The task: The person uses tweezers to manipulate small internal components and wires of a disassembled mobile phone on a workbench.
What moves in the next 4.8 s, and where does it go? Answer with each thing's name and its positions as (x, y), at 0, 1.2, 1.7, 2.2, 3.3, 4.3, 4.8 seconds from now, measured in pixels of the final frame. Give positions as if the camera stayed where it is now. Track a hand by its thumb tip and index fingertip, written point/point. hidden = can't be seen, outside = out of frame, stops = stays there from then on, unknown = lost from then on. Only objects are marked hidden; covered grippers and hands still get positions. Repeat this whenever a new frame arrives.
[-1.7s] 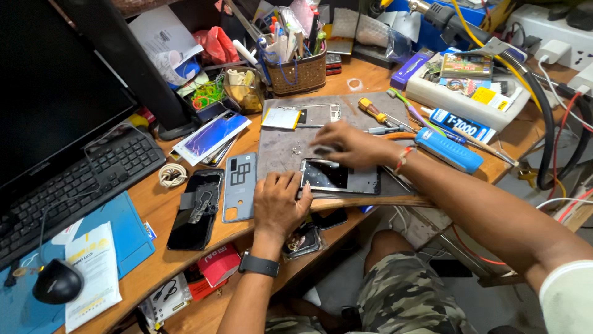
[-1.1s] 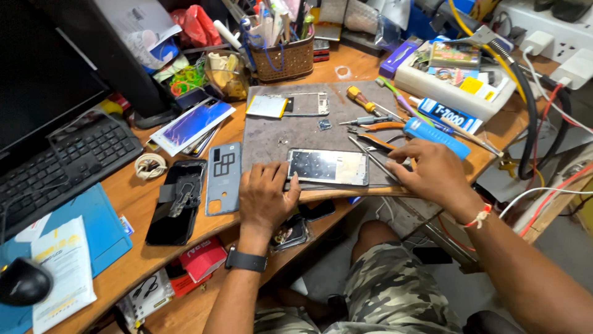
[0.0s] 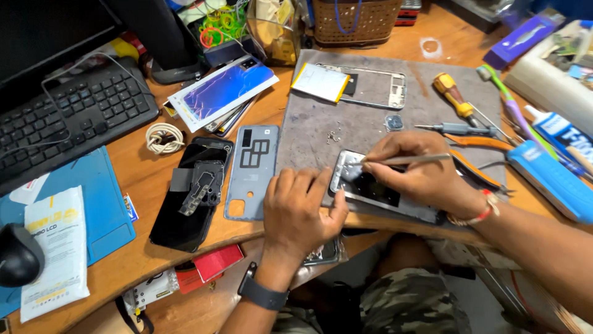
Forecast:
metal tweezers: (400, 161) (392, 168) stops

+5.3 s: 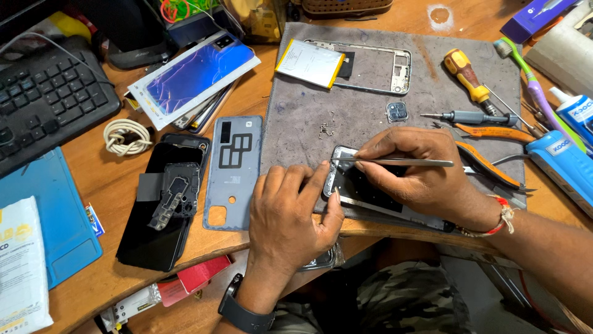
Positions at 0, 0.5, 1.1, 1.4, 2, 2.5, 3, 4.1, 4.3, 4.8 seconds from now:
left hand: (335, 195)/(324, 167) (336, 197)/(325, 167) (336, 196)/(326, 168) (335, 196)/(325, 165) (334, 197)/(325, 167) (335, 199)/(326, 167) (334, 196)/(322, 167) (335, 205)/(321, 176) (335, 205)/(320, 182) (333, 198)/(327, 168)

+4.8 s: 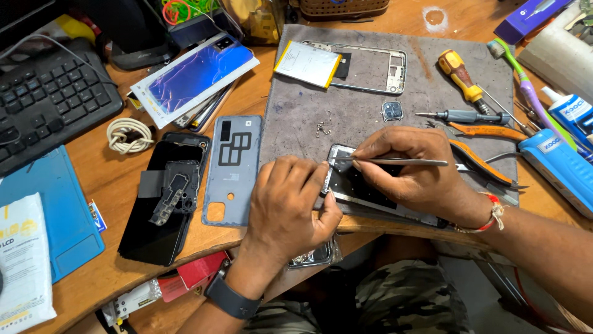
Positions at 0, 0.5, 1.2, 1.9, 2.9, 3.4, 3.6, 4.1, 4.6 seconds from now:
left hand: (330, 196)/(324, 167) (329, 196)/(324, 168) (331, 198)/(323, 168) (334, 200)/(323, 169) (327, 193)/(312, 171) (328, 192)/(315, 169) (327, 192)/(312, 172) (329, 192)/(314, 174) (329, 192)/(317, 176)

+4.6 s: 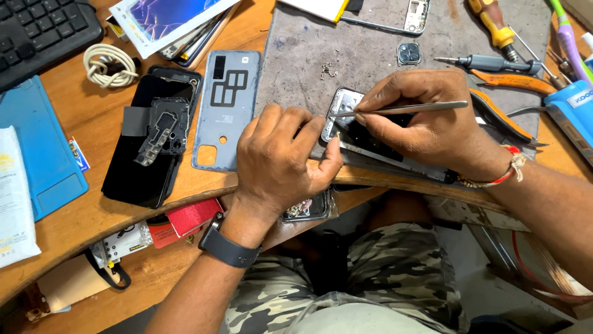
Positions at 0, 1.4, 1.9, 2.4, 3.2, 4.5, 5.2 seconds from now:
metal tweezers: (398, 109) (397, 114) (397, 113) (405, 111) (406, 119) (423, 98) (416, 104)
left hand: (332, 139)/(320, 121) (327, 138)/(319, 123) (328, 137)/(319, 122) (322, 139)/(318, 123) (317, 133)/(318, 114) (329, 131)/(326, 124) (328, 132)/(328, 124)
right hand: (363, 120)/(365, 108) (362, 122)/(363, 111) (362, 122)/(364, 110) (367, 118)/(371, 110) (367, 128)/(372, 118) (385, 110)/(387, 106) (382, 116)/(382, 110)

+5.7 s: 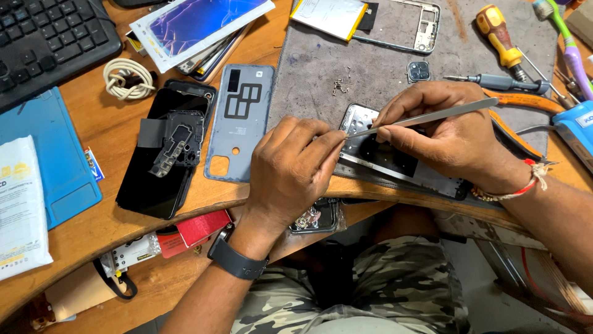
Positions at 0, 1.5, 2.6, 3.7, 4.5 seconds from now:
left hand: (342, 144)/(341, 136) (336, 142)/(336, 134) (338, 145)/(340, 135) (342, 147)/(347, 136) (358, 138)/(339, 124)

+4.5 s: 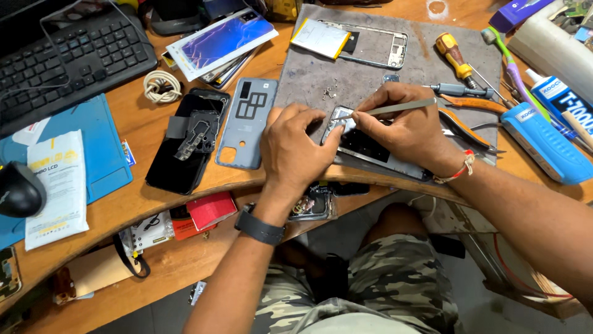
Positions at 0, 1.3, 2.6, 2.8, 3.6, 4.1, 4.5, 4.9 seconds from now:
left hand: (338, 130)/(323, 119) (333, 129)/(327, 119) (329, 143)/(317, 119) (328, 151)/(313, 131) (341, 156)/(325, 129) (342, 153)/(325, 130) (340, 153)/(325, 130) (335, 151)/(326, 129)

